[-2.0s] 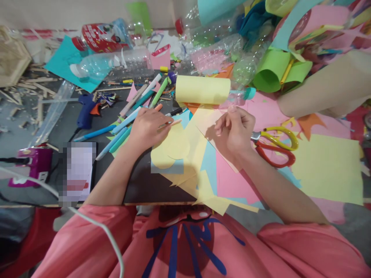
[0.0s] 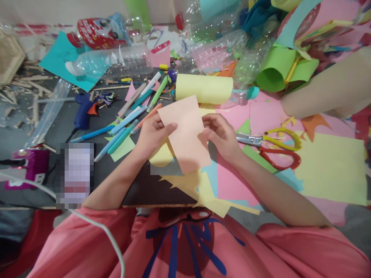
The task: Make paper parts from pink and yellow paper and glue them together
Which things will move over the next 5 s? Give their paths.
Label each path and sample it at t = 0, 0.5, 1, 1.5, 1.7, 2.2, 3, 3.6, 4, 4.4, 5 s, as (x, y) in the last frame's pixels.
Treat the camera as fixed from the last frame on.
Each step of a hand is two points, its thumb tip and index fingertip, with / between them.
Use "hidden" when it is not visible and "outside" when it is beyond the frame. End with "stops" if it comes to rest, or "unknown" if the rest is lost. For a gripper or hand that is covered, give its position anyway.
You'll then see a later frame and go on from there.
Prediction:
pale pink paper sheet: (185, 134) (192, 122) (206, 118) (190, 147) (184, 129) (181, 120) (192, 152) (192, 150) (193, 151) (195, 158) (195, 160)
left hand: (181, 126)/(177, 119) (170, 117)/(163, 109) (167, 115)/(159, 108) (180, 135)/(174, 132) (169, 120)/(168, 119) (163, 116)/(162, 118) (167, 141)/(171, 138) (171, 125)/(175, 127) (178, 135)/(174, 127) (181, 140)/(182, 130) (177, 136)/(179, 128)
right hand: (203, 128)/(202, 122) (202, 125)/(204, 124) (213, 114)/(212, 114) (196, 142)/(191, 137) (213, 113)/(199, 125) (207, 121)/(207, 116) (220, 102)/(209, 127) (186, 149)/(185, 146) (185, 156)/(186, 143) (181, 144)/(195, 152) (182, 144)/(193, 151)

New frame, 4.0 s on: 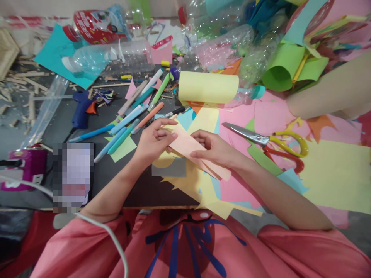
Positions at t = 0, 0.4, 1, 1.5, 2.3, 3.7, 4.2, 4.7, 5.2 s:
pale pink paper sheet: (197, 153) (200, 161) (200, 162) (200, 164) (200, 154) (197, 145) (195, 148) (194, 151) (195, 151)
left hand: (180, 135)/(176, 127) (184, 141)/(184, 130) (180, 136)/(181, 128) (180, 138)/(181, 131) (184, 145)/(181, 144) (182, 133)/(170, 145) (181, 134)/(169, 146) (180, 140)/(176, 146) (179, 135)/(165, 149)
right hand: (188, 158)/(188, 144) (185, 145)/(198, 153) (186, 146)/(196, 152) (186, 147)/(200, 154) (196, 158)/(202, 155) (183, 140)/(198, 140) (182, 141)/(199, 143) (182, 144)/(198, 146) (182, 144)/(198, 146)

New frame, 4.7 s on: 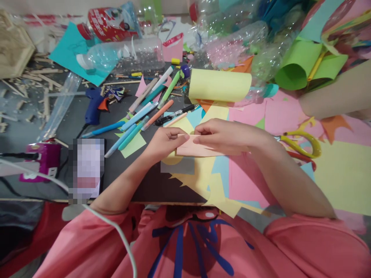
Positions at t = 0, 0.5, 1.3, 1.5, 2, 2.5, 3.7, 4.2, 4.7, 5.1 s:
pale pink paper sheet: (204, 148) (205, 148) (206, 150) (205, 151) (201, 145) (201, 133) (204, 143) (203, 147) (200, 148) (201, 129)
left hand: (190, 137)/(186, 143) (190, 131)/(175, 145) (190, 138)/(184, 144) (187, 138)/(184, 144) (184, 134)/(179, 140) (174, 126)/(168, 132) (207, 131)/(189, 144) (208, 138)/(203, 149) (207, 142)/(198, 152) (197, 133)/(186, 146)
right hand: (191, 141)/(208, 143) (192, 141)/(208, 143) (194, 142)/(208, 145) (190, 140)/(199, 144) (196, 135)/(207, 139) (219, 121)/(231, 127) (207, 91)/(216, 94) (198, 119)/(197, 123) (205, 113)/(207, 115) (219, 100)/(206, 108)

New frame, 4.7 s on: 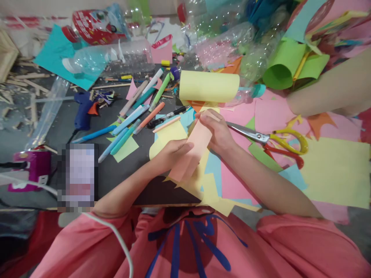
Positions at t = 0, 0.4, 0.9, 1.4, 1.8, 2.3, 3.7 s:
pale pink paper sheet: (192, 151) (193, 131) (204, 127) (202, 109) (193, 123) (193, 126) (180, 120)
left hand: (198, 144)/(190, 154) (188, 136)/(178, 149) (197, 152)/(190, 167) (198, 142)/(192, 159) (184, 136)/(181, 127) (190, 140)/(180, 132) (182, 138)/(179, 115)
right hand: (196, 116)/(198, 118) (208, 103)/(197, 110) (197, 107)/(199, 115) (198, 109)/(197, 119) (183, 128)/(183, 133) (186, 128)/(184, 140) (281, 152)/(268, 137)

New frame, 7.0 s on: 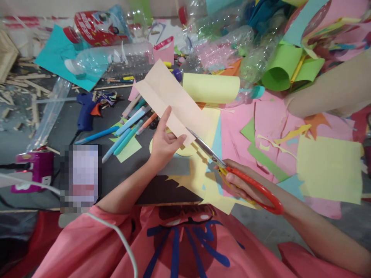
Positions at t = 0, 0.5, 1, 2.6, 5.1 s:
pale pink paper sheet: (173, 103) (181, 108) (182, 109) (188, 126) (199, 142)
scissors with red and yellow handles: (224, 168) (224, 168) (223, 169) (223, 171) (227, 174)
left hand: (188, 137)/(171, 105) (194, 147)/(175, 109) (196, 150)/(176, 110) (191, 144)/(176, 109) (183, 135)/(182, 120)

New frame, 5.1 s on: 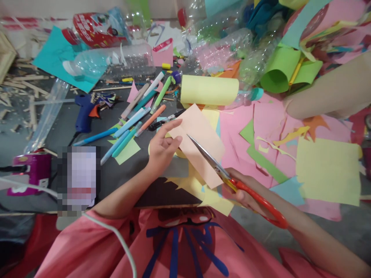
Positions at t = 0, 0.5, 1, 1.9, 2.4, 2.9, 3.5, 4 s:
pale pink paper sheet: (198, 144) (199, 145) (201, 148) (197, 149) (198, 151) (197, 152) (199, 154) (200, 153)
scissors with red and yellow handles: (227, 177) (225, 177) (224, 176) (225, 172) (221, 171) (218, 170) (214, 171) (213, 170)
left hand: (182, 137)/(181, 122) (185, 141)/(183, 120) (189, 147)/(188, 124) (188, 141)/(182, 122) (188, 145)/(177, 115) (192, 147)/(177, 112) stops

